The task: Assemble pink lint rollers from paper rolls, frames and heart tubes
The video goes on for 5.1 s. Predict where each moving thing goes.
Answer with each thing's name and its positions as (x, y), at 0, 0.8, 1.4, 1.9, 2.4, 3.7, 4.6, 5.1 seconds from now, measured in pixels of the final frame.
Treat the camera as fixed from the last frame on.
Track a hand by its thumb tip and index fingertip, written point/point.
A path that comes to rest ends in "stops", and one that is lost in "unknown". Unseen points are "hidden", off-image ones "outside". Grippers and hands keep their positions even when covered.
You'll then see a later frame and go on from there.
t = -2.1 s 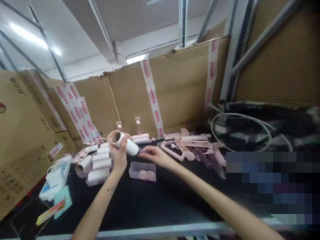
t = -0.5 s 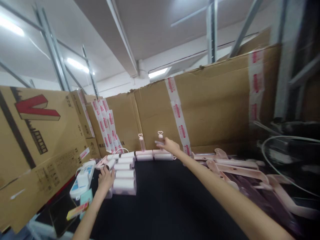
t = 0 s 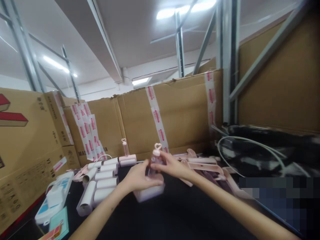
clear-handled screwdriver: (155, 153) (195, 184) (198, 161) (199, 149) hidden (237, 176) (189, 198) (190, 224)
white paper roll: (149, 192) hidden hidden (158, 201) (157, 202) (126, 211) (150, 209) (151, 199)
clear purple roller cover: (150, 196) hidden hidden (157, 205) (158, 207) (154, 187) stops
pink roller frame: (155, 180) hidden hidden (161, 196) (157, 192) (135, 206) (159, 208) (156, 195)
clear purple handle tube: (154, 166) (170, 200) (160, 181) (154, 170) (154, 176) hidden hidden hidden
pink heart cap: (157, 149) (184, 201) hidden hidden hidden hidden (177, 169) (177, 169)
left hand: (161, 183)/(156, 161) (160, 205)/(163, 201) unknown
right hand: (151, 163)/(150, 157) (179, 183)/(181, 196) unknown

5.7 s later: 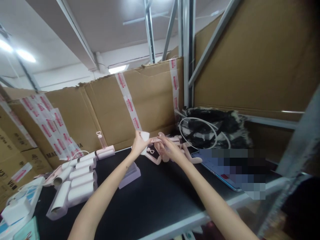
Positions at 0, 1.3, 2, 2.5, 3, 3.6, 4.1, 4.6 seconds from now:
clear-handled screwdriver: hidden (149, 173) (151, 170) (128, 141) (133, 152) (145, 141) hidden hidden
white paper roll: (144, 142) (123, 172) (123, 173) (123, 150) (128, 160) (132, 170) (121, 166) (111, 166)
clear purple roller cover: (130, 177) (130, 177) (130, 177) (130, 177) (130, 177) (130, 177) (129, 176) (111, 171)
round pink end cap: hidden hidden (124, 167) (130, 174) (130, 174) hidden hidden hidden
left hand: (151, 138)/(143, 133) (123, 174)/(119, 168) (123, 175)/(117, 172) (129, 151)/(121, 145) unknown
right hand: (160, 142)/(157, 137) (132, 169)/(128, 172) (135, 164)/(133, 168) (121, 149)/(124, 141) (131, 143)/(132, 148) (143, 133)/(144, 140) (118, 174)/(116, 164) (109, 167)/(106, 159)

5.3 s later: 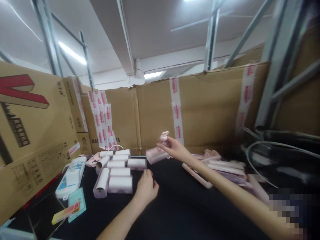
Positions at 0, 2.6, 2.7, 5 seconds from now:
white paper roll: (157, 156) (181, 203) (184, 204) (128, 221)
clear purple roller cover: (158, 159) (184, 207) (186, 208) (178, 183)
pink roller frame: (155, 151) hidden (189, 200) (141, 222)
clear purple handle tube: (162, 145) (172, 174) (174, 173) hidden
pink heart cap: (165, 136) (223, 151) hidden hidden
left hand: (154, 183)/(151, 175) (187, 174)/(182, 177) (188, 175)/(182, 173) (154, 217)/(160, 217)
right hand: (158, 144)/(159, 143) (231, 153)/(227, 162) (219, 150)/(215, 155) (242, 181)/(247, 177)

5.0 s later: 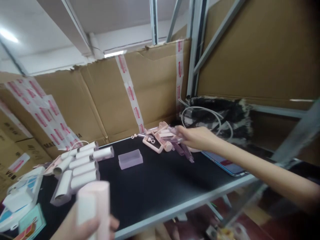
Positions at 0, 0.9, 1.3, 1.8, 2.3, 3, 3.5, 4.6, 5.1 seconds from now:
clear-handled screwdriver: hidden (160, 166) (155, 176) (167, 144) hidden hidden (138, 141) (137, 147) (118, 171)
white paper roll: (89, 212) (120, 171) (122, 170) (144, 136) (156, 136) (148, 130) (125, 148) (119, 157) (95, 149)
pink roller frame: (102, 205) (129, 166) (128, 166) (151, 134) (161, 133) (163, 130) hidden hidden hidden
left hand: (102, 202)/(113, 196) (130, 168)/(126, 158) (129, 166)/(124, 160) (150, 130)/(143, 127) (158, 129)/(150, 128) (154, 124)/(143, 122) (129, 151)/(126, 143) (129, 157)/(128, 150) (91, 139)/(96, 138)
right hand: (176, 139)/(179, 135) (142, 162)/(140, 168) (141, 164)/(127, 161) (156, 135)/(148, 127) (160, 130)/(154, 129) (167, 122)/(164, 122) (131, 145)/(127, 143) (132, 153)/(130, 150) (117, 161)/(117, 157)

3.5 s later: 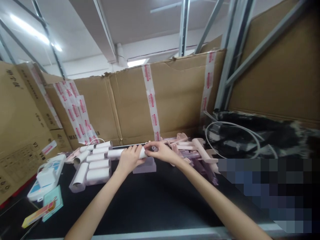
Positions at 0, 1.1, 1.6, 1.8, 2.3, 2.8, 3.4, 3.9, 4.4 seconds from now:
clear-handled screwdriver: (154, 148) (152, 155) (130, 174) (121, 182) (143, 166) (165, 151) (161, 157) (152, 167) (141, 178)
white paper roll: (140, 153) (133, 160) (113, 148) (109, 147) (137, 150) (150, 160) (121, 147) (120, 146) (119, 144)
clear purple roller cover: (145, 166) (145, 166) (145, 166) (145, 166) (145, 166) (153, 164) (122, 149) (121, 148) (119, 148)
round pink end cap: hidden (115, 174) (115, 174) (115, 174) (155, 163) hidden hidden hidden hidden
left hand: (143, 157)/(141, 148) (142, 163)/(142, 155) (111, 138)/(115, 138) (99, 137)/(112, 139) (140, 152)/(138, 143) (152, 166)/(152, 151) (126, 144)/(125, 141) (132, 143)/(130, 140) (136, 174)/(131, 161)
right hand: (146, 152)/(143, 148) (146, 159)/(144, 156) (131, 164)/(130, 160) (120, 178)/(120, 177) (151, 162)/(154, 161) (161, 150)/(161, 149) (158, 153)/(159, 154) (147, 176)/(154, 173) (138, 186)/(135, 176)

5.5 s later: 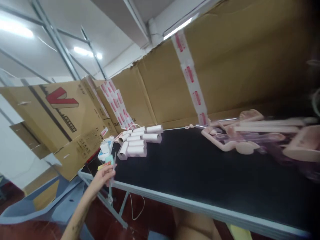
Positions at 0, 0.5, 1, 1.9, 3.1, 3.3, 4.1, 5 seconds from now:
clear-handled screwdriver: (113, 171) hidden hidden hidden (121, 147) (121, 147) (121, 147) hidden
white paper roll: (136, 151) (136, 151) (140, 153) (139, 150) (139, 150) (190, 155) (179, 147) (186, 136)
clear purple roller cover: (137, 155) (137, 155) (141, 157) (140, 154) (140, 154) (188, 160) (173, 146) (163, 132)
left hand: (118, 170)/(118, 164) (124, 149)/(122, 149) (141, 148)/(139, 138) (190, 187)/(196, 170) (179, 166)/(169, 145) (179, 165)/(176, 152) (172, 156)/(170, 146) (164, 139)/(158, 130)

